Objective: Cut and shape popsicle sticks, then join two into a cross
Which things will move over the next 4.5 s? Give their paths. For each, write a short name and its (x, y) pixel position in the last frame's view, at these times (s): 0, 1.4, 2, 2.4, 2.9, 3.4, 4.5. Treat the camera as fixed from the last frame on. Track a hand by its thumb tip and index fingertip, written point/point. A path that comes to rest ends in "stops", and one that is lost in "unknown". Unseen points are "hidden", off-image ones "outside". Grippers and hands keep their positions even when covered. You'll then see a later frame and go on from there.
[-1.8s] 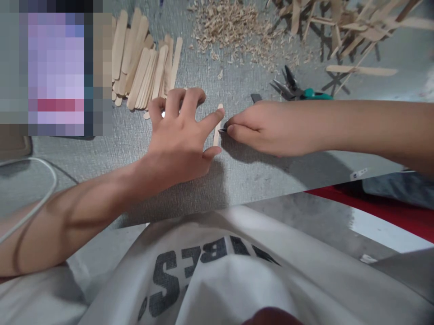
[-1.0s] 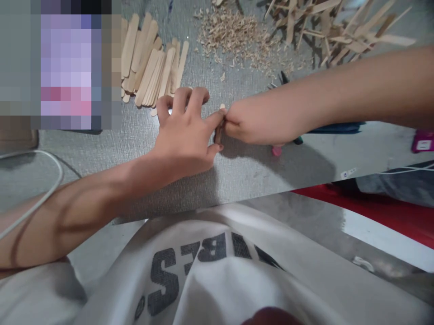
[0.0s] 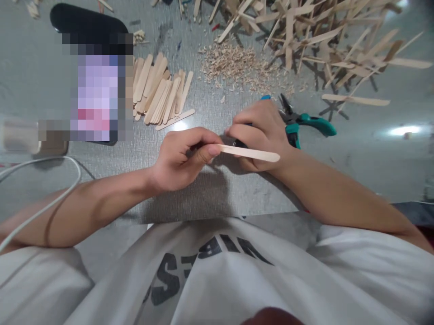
slotted wooden popsicle stick: (234, 151) hidden (219, 136) (207, 122) (218, 133) (220, 132) (221, 137)
blue utility knife: (250, 126) (227, 135) (225, 113) stops
pink folding knife: hidden hidden (268, 129) (271, 143) (247, 169) (251, 169) (259, 178)
right hand: (230, 157)/(216, 136) (210, 150)/(201, 135) (262, 134)/(259, 124) (241, 129)/(258, 142) (217, 143)/(237, 157) (219, 144)/(246, 160) (210, 150)/(248, 161)

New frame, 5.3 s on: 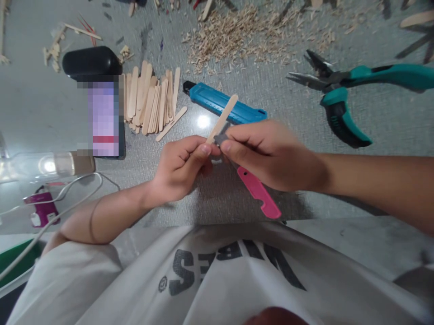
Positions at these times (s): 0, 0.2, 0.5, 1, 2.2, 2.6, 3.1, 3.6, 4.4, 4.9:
slotted wooden popsicle stick: (217, 129) (216, 130) (215, 130) (214, 129) (221, 182) (199, 145) (190, 161) (177, 122) (196, 131) (202, 132)
pink folding knife: (247, 177) (249, 175) (249, 173) (249, 171) (242, 174) (234, 164) stops
wooden popsicle stick: (171, 124) (171, 124) (171, 124) (171, 124) (171, 124) (171, 124) (180, 130) (195, 141) (200, 136) (198, 141)
left hand: (222, 138)/(217, 160) (225, 139)/(216, 161) (227, 141)/(214, 163) (219, 137)/(218, 159) (210, 194)/(204, 193) (194, 153)/(194, 165) (171, 173)/(190, 168) (182, 115)/(176, 151) (200, 132)/(193, 158) (200, 143)/(203, 156)
right hand: (205, 146)/(252, 161) (209, 146)/(247, 161) (209, 149)/(240, 163) (207, 142)/(239, 160) (221, 144)/(239, 150) (213, 130)/(226, 132) (188, 134)/(190, 136) (193, 147)/(229, 156) (203, 145)/(231, 155) (204, 138)/(203, 141)

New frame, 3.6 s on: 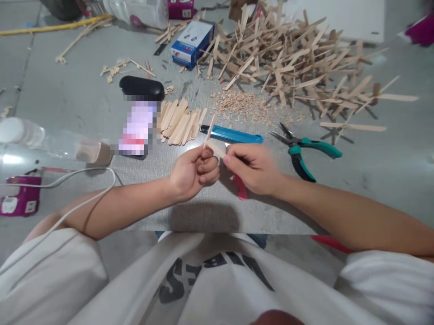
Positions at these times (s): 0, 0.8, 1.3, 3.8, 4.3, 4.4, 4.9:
slotted wooden popsicle stick: (207, 139) (224, 146) (225, 149) (215, 137) (225, 146) stops
wooden popsicle stick: (220, 153) (224, 151) (220, 154) (241, 132) (248, 128) (250, 127) (247, 131)
left hand: (211, 135)/(199, 159) (231, 146)/(215, 166) (225, 155)/(218, 167) (224, 142)/(217, 153) (227, 152)/(221, 161) (225, 152)/(220, 161) (225, 152)/(220, 164)
right hand: (218, 157)/(239, 170) (223, 158)/(240, 170) (225, 153)/(222, 156) (251, 147)/(243, 144) (248, 139)/(248, 126) (249, 140)/(245, 125) (250, 140)/(242, 127)

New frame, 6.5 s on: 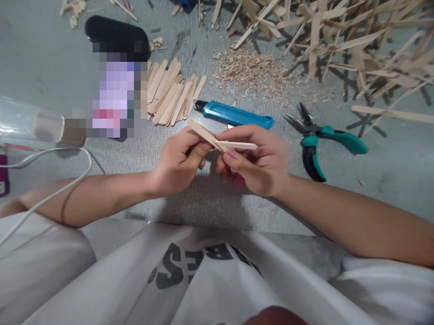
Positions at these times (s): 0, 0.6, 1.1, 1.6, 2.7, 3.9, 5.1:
slotted wooden popsicle stick: (224, 144) (225, 132) (222, 133) (224, 138) (201, 116) (196, 123) (199, 131)
blue utility knife: (234, 116) (234, 116) (234, 116) (234, 116) (232, 114) (239, 135) (239, 140)
wooden popsicle stick: (213, 140) (214, 136) (214, 139) (245, 106) (210, 129) stops
left hand: (215, 139)/(213, 151) (215, 141)/(219, 148) (217, 147)/(222, 150) (226, 154)/(213, 154) (207, 127)/(208, 152) (198, 123)/(195, 148) (210, 142)/(196, 169)
right hand: (220, 153)/(215, 142) (216, 144)/(215, 141) (215, 145)/(213, 141) (262, 115)/(256, 119) (224, 125)/(224, 106) (225, 148)/(227, 136) (229, 156)/(227, 145)

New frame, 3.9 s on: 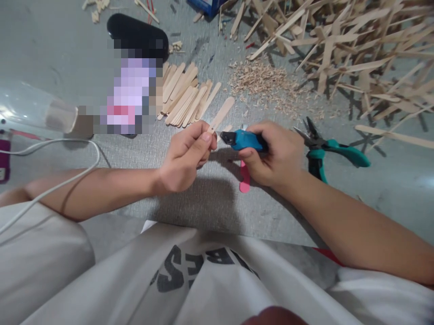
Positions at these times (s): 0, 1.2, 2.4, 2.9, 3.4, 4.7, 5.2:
slotted wooden popsicle stick: (214, 126) (216, 134) (215, 140) (220, 147) (222, 152) (219, 139) (218, 138)
blue utility knife: (253, 142) (253, 147) (251, 150) (253, 154) (253, 159) (256, 149) (255, 149)
left hand: (218, 126)/(209, 151) (228, 146)/(207, 171) (228, 152)/(194, 170) (229, 163)/(198, 177) (233, 167)/(200, 183) (240, 148)/(198, 165) (238, 146)/(196, 164)
right hand: (238, 154)/(237, 142) (241, 161)/(236, 150) (240, 164)/(235, 153) (246, 168)/(238, 158) (247, 170)/(240, 160) (245, 162)/(241, 153) (242, 162)/(243, 155)

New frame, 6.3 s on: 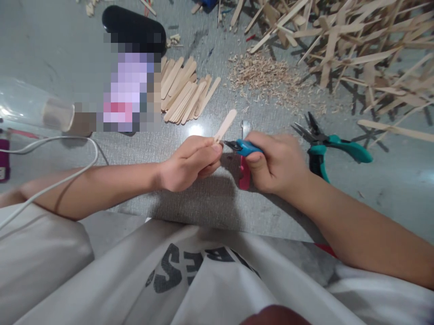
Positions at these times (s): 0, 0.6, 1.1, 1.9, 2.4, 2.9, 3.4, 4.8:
slotted wooden popsicle stick: (218, 138) (225, 125) (220, 126) (221, 127) (219, 130) (218, 135) (217, 131) (216, 127)
blue utility knife: (254, 150) (264, 142) (263, 137) (257, 142) (253, 145) (254, 145) (252, 142) (255, 141)
left hand: (241, 150)/(196, 171) (237, 124)/(212, 154) (236, 128)/(221, 147) (230, 123)/(221, 146) (232, 127)/(215, 150) (233, 130)/(214, 154) (229, 126)/(213, 149) (228, 125)/(214, 147)
right hand: (241, 158)/(250, 159) (251, 149)/(251, 150) (251, 145)/(236, 131) (242, 149)/(232, 131) (238, 151)/(229, 133) (238, 153)/(228, 128) (231, 152)/(231, 125) (241, 149)/(231, 131)

